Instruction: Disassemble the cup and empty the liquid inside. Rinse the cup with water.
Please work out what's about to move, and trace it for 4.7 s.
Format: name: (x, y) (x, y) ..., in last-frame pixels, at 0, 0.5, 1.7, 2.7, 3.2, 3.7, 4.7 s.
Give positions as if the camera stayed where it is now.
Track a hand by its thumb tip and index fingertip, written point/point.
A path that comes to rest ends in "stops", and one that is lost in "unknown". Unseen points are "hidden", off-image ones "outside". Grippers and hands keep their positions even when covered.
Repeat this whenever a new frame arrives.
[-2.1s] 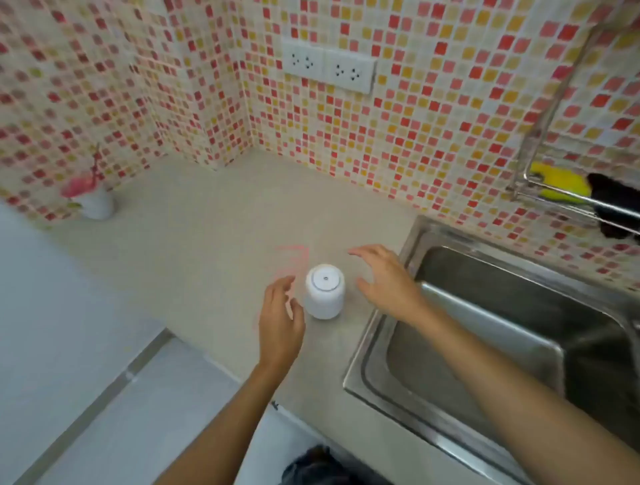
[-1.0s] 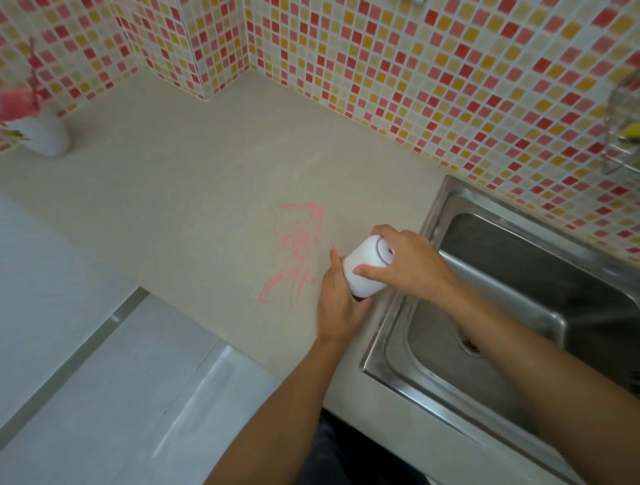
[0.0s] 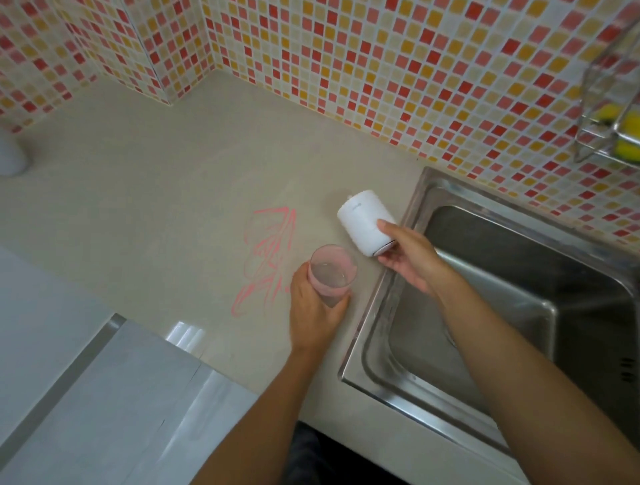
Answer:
clear plastic cup: (332, 274) (329, 273) (476, 336) (537, 319) outside outside outside
left hand: (351, 291)/(309, 262) (349, 291)/(307, 262) (435, 342)/(468, 316) (517, 331)/(528, 292) outside outside outside
right hand: (376, 227)/(376, 228) (347, 261)/(375, 221) (522, 398)/(550, 380) (593, 385)/(623, 376) outside outside outside

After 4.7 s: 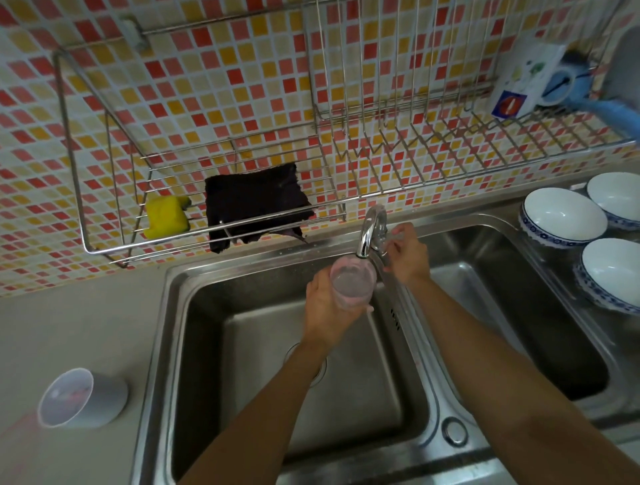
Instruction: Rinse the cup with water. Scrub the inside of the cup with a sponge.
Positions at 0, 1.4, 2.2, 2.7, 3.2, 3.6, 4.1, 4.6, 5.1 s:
clear plastic cup: (352, 283) (303, 327) (226, 327) (174, 323) (184, 310) (225, 296) (229, 293) (227, 298) (228, 309)
yellow sponge: (166, 216) (166, 216) (166, 216) (164, 218) (211, 296) (238, 314) (245, 306) (254, 301) (252, 302)
left hand: (373, 309)/(341, 269) (273, 344)/(289, 306) (232, 351)/(199, 322) (178, 338)/(152, 309) (185, 328)/(165, 293) (227, 316)/(210, 279) (236, 312)/(218, 271) (248, 333)/(217, 271) (233, 330)/(222, 276)
right hand: (389, 244)/(393, 236) (402, 330)/(399, 298) (231, 286)/(221, 262) (143, 221)/(145, 216) (210, 310)/(188, 294) (248, 325)/(227, 316) (255, 317)/(236, 309) (260, 316)/(247, 306) (275, 321)/(244, 319)

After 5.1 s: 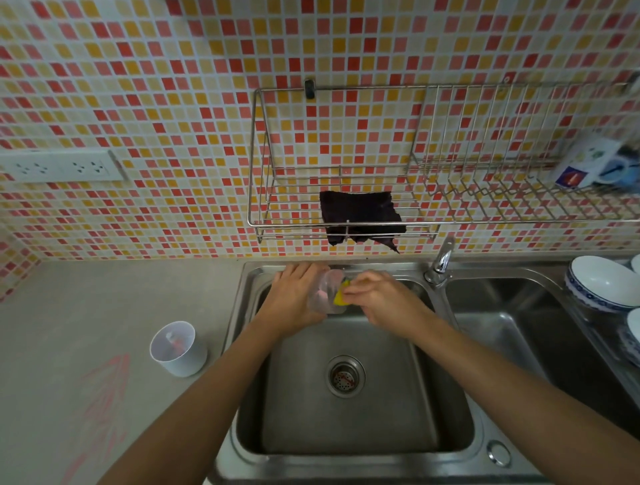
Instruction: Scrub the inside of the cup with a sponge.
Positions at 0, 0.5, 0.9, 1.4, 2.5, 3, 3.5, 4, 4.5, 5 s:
clear plastic cup: (327, 292) (336, 294) (334, 291) (330, 288) (337, 287) (333, 291) (332, 279) stops
yellow sponge: (342, 293) (346, 296) (345, 303) (347, 316) (351, 318) (344, 299) (343, 290) (343, 285) (341, 306) (342, 290)
left hand: (327, 310)/(327, 265) (334, 311)/(338, 271) (331, 313)/(334, 268) (339, 315)/(326, 266) (339, 307)/(339, 264) (335, 311)/(335, 266) (343, 308)/(329, 257) (334, 308)/(334, 259) (328, 309)/(330, 259) (335, 309)/(330, 256)
right hand: (361, 310)/(340, 302) (359, 314)/(340, 305) (357, 316)/(344, 307) (345, 311)/(330, 301) (347, 306)/(332, 301) (352, 311)/(337, 301) (352, 302)/(338, 288) (350, 305)/(332, 291) (343, 301)/(326, 292) (351, 309)/(338, 297)

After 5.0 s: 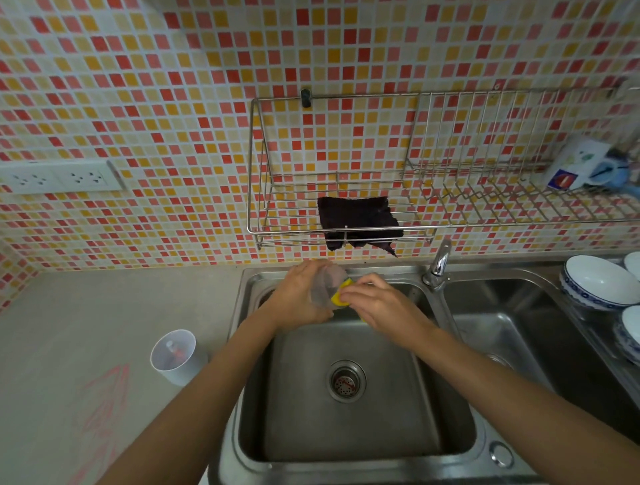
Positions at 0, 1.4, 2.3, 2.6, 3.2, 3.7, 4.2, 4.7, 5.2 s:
yellow sponge: (342, 295) (338, 291) (330, 296) (347, 281) (340, 296) (337, 292) (337, 298) (344, 290) (337, 308)
left hand: (336, 314)/(329, 261) (327, 312)/(332, 261) (338, 308)/(329, 256) (327, 312)/(332, 261) (331, 317)/(334, 272) (337, 313)/(327, 262) (334, 313)/(336, 267) stops
right hand: (351, 313)/(338, 302) (347, 307)/(330, 296) (348, 301)/(329, 290) (357, 305)/(338, 291) (353, 319)/(335, 306) (353, 305)/(333, 295) (345, 311)/(326, 305) (356, 313)/(338, 297) (350, 322)/(336, 313)

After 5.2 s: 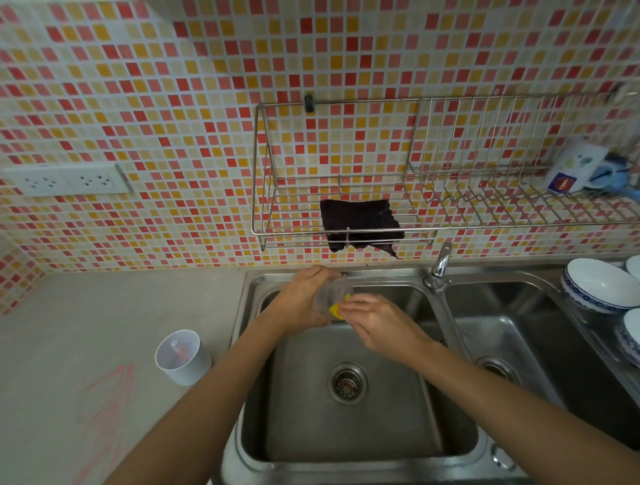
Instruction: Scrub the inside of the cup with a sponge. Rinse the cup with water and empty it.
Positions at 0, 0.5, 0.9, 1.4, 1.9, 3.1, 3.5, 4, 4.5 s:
clear plastic cup: (332, 297) (301, 292) (283, 299) (301, 307) (399, 306) (421, 314) (428, 316) (427, 321) (421, 310)
yellow sponge: (339, 308) (339, 260) (298, 214) (304, 223) stops
left hand: (334, 319)/(339, 273) (312, 316)/(300, 266) (297, 322)/(283, 272) (313, 330)/(305, 290) (405, 332)/(398, 293) (435, 335)/(419, 299) (439, 334)/(423, 303) (439, 339)/(422, 305) (436, 329)/(416, 294)
right hand: (352, 323)/(338, 313) (333, 246)/(326, 239) (298, 200)/(292, 204) (340, 253)/(336, 246) (434, 292)/(441, 276) (430, 296)/(423, 287) (430, 295)/(423, 288) (429, 295)/(423, 289) (442, 279)/(440, 283)

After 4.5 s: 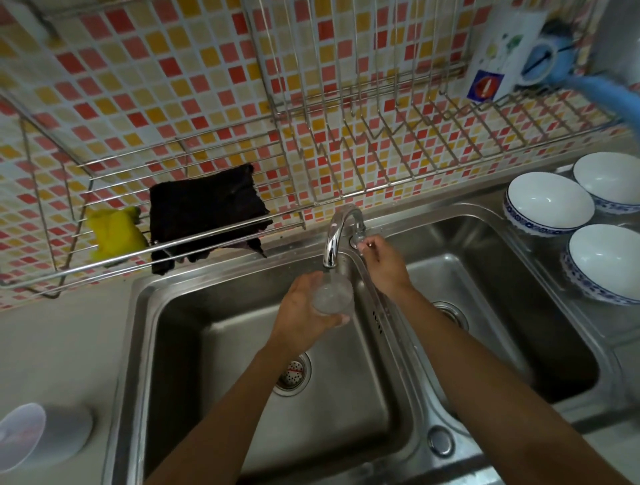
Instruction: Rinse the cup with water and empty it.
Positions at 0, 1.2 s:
clear plastic cup: (331, 297) (280, 393)
chrome faucet handle: (363, 243) (357, 256)
left hand: (350, 320)/(324, 276) (291, 416)/(274, 362)
right hand: (361, 244)/(361, 246) (328, 424)/(329, 395)

